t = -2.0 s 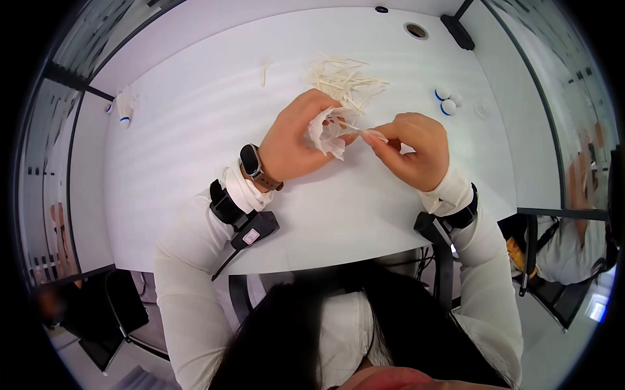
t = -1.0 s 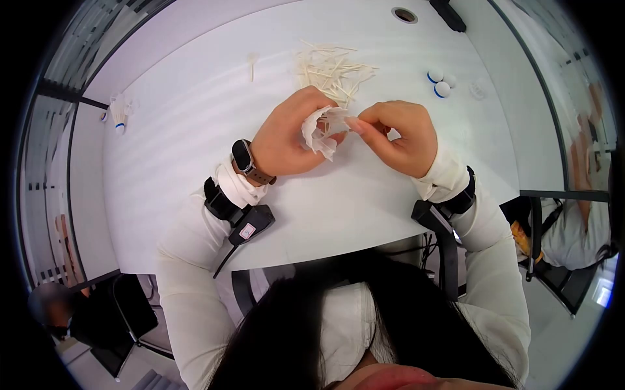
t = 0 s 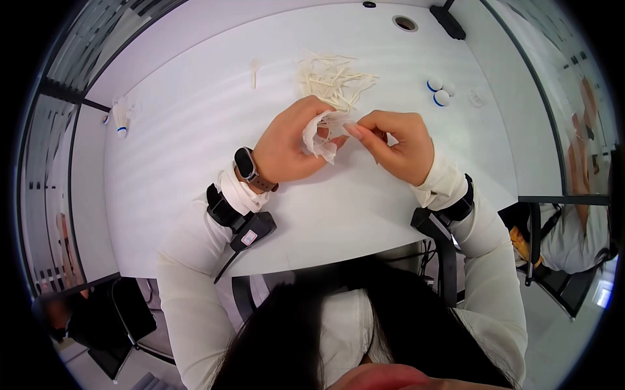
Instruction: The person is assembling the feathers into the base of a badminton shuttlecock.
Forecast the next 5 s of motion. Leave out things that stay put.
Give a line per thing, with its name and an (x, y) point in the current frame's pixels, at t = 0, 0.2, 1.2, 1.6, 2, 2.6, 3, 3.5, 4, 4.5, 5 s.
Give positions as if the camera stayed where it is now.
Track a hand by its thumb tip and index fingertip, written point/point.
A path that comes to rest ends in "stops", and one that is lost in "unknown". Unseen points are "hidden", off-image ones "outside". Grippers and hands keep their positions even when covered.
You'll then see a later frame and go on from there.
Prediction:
partly assembled white shuttlecock: (324, 135) (325, 134) (317, 115) (301, 96) (307, 109) (305, 108) (288, 100) (284, 98) (290, 100) stops
white feather: hidden hidden hidden hidden (343, 94) (340, 92) (341, 82) (339, 94) (335, 93) (343, 104) (340, 108)
left hand: (333, 146)/(338, 119) (332, 144)/(337, 120) (325, 125)/(320, 100) (318, 111)/(300, 74) (327, 119)/(313, 85) (324, 117)/(312, 89) (314, 101)/(290, 63) (320, 102)/(302, 82) (323, 106)/(306, 85) (326, 110)/(307, 80) (327, 113)/(307, 80)
right hand: (353, 132)/(356, 136) (352, 133)/(353, 135) (346, 132)/(353, 120) (347, 135)/(349, 105) (358, 126)/(353, 102) (365, 113)/(358, 99) (377, 96)/(365, 89) (382, 96)/(358, 95) (391, 91)/(363, 92) (368, 108)/(362, 99) (356, 119)/(356, 117)

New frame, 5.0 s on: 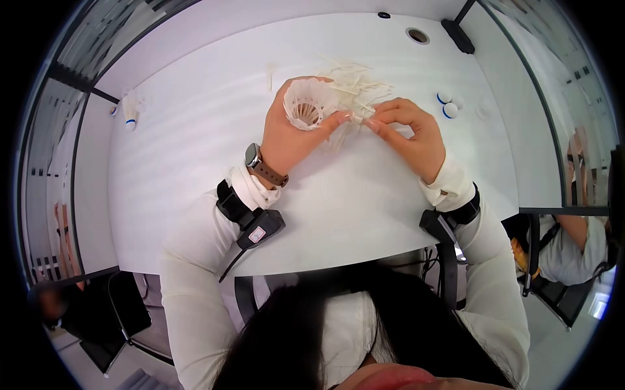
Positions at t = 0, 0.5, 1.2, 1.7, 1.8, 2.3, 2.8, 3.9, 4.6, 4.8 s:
partly assembled white shuttlecock: (311, 105) (296, 100) (324, 120) (325, 119) (325, 118) (325, 119) (326, 122) stops
white feather: (356, 115) (354, 114) (374, 99) (367, 101) (365, 103) (361, 126) (353, 107) (356, 111) (367, 119) (369, 112)
left hand: (344, 118)/(326, 85) (333, 106)/(314, 88) (350, 137)/(343, 96) (351, 136)/(344, 97) (350, 135)/(343, 98) (347, 135)/(341, 102) (345, 136)/(341, 118) (338, 137)/(341, 115) (338, 135)/(342, 113) (339, 138)/(344, 120)
right hand: (371, 126)/(371, 124) (366, 140)/(371, 140) (368, 128)/(361, 130) (366, 129)/(355, 130) (366, 129)/(354, 129) (366, 132)/(351, 126) (368, 133)/(350, 133) (367, 133)/(350, 139) (374, 122)/(371, 134) (376, 118)/(377, 118)

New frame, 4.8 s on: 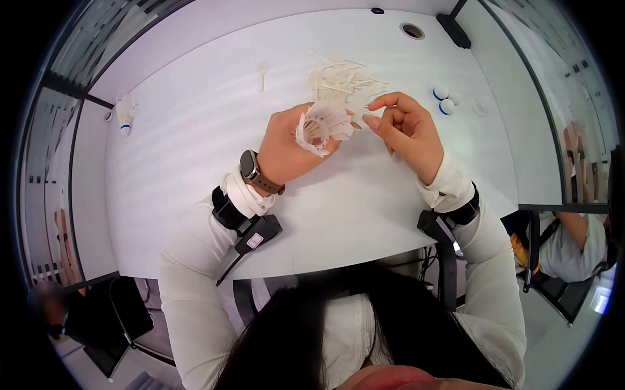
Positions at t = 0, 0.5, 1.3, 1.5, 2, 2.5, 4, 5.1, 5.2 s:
partly assembled white shuttlecock: (321, 127) (321, 128) (318, 126) (319, 126) (323, 129) (324, 131) (332, 129) (338, 141) (337, 141)
white feather: (362, 111) (363, 115) (365, 110) (364, 113) (369, 117) (367, 122) (360, 119) (359, 129) (357, 128)
left hand: (333, 139)/(337, 121) (340, 139)/(338, 121) (338, 136)/(332, 122) (337, 138)/(333, 122) (339, 140)/(339, 126) (341, 145)/(340, 124) (337, 143)/(339, 105) (343, 152)/(351, 120) (343, 153)/(352, 119)
right hand: (370, 118)/(371, 117) (372, 118)/(363, 118) (385, 103)/(372, 105) (367, 117)/(368, 120) (379, 104)/(378, 129) (377, 109)/(377, 131) (375, 129)/(384, 132) (364, 141)/(367, 139) (364, 139)/(366, 139)

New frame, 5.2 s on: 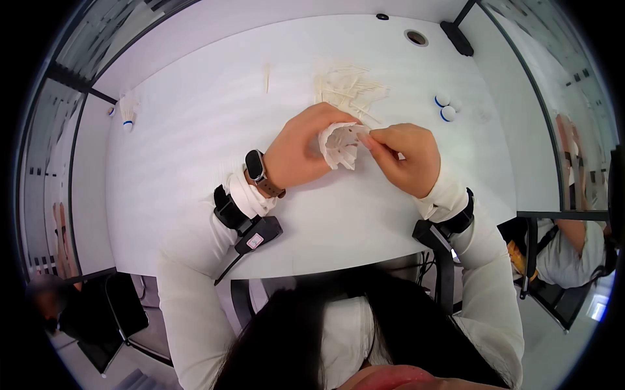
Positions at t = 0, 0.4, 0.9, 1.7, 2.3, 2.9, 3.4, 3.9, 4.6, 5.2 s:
partly assembled white shuttlecock: (340, 144) (341, 142) (342, 136) (300, 93) (285, 97) (309, 112) (296, 105) (291, 102) (310, 115) (313, 119)
white feather: hidden hidden hidden hidden (343, 94) (350, 128) (345, 125) (348, 114) (356, 130) (381, 113)
left hand: (345, 156)/(356, 124) (348, 150)/(361, 120) (345, 144)/(358, 111) (326, 106)/(313, 84) (321, 100)/(313, 83) (341, 125)/(334, 98) (330, 114)/(321, 97) (328, 108)/(321, 90) (342, 126)/(337, 102) (345, 132)/(342, 117)
right hand: (367, 144)/(369, 143) (366, 140)/(368, 140) (365, 143)/(368, 137) (360, 134)/(361, 104) (389, 111)/(372, 103) (366, 136)/(367, 107) (361, 143)/(354, 114) (366, 130)/(357, 112) (359, 142)/(359, 142) (372, 121)/(374, 126)

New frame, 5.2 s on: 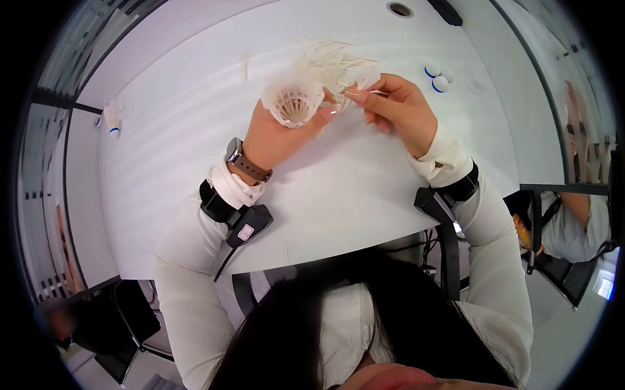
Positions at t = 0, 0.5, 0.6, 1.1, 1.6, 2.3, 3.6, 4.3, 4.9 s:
partly assembled white shuttlecock: (293, 99) (306, 110) (309, 111) (312, 113) (312, 112) (314, 112) (314, 105) stops
white feather: (365, 86) (361, 92) (360, 92) (360, 95) (360, 97) (362, 94) (350, 101) (338, 106) (338, 109)
left hand: (328, 109)/(324, 94) (332, 126)/(329, 104) (337, 127)/(331, 109) (340, 130)/(335, 112) (338, 129)/(332, 108) (335, 131)/(332, 106) (325, 122)/(311, 89) stops
right hand: (356, 95)/(359, 101) (354, 98)/(358, 104) (358, 94)/(361, 99) (368, 79)/(369, 89) (383, 70)/(369, 87) (361, 93)/(355, 94) (364, 109)/(352, 98) (361, 118)/(349, 106) (361, 121)/(347, 110)

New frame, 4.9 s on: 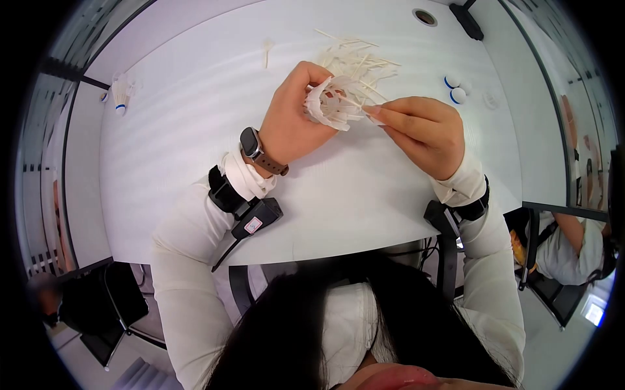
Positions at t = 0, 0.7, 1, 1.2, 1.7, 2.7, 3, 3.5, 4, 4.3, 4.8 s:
partly assembled white shuttlecock: (333, 102) (341, 115) (342, 121) (342, 123) (344, 124) (348, 115) (349, 118) (349, 116) (317, 77) (321, 80) (321, 94)
left hand: (347, 116)/(333, 86) (348, 127)/(341, 95) (350, 132)/(345, 99) (353, 135)/(347, 99) (351, 140)/(351, 103) (356, 132)/(361, 96) (352, 132)/(355, 108) (354, 133)/(352, 105) (337, 94)/(323, 69) (341, 98)/(328, 73) (340, 102)/(326, 84)
right hand: (384, 124)/(373, 111) (379, 119)/(376, 112) (377, 121)/(376, 117) (373, 123)/(373, 120) (370, 126)/(371, 123) (368, 117)/(370, 121) (367, 118)/(370, 126) (362, 114)/(365, 120) (377, 117)/(386, 103) (377, 118)/(384, 99) (400, 102)/(393, 94)

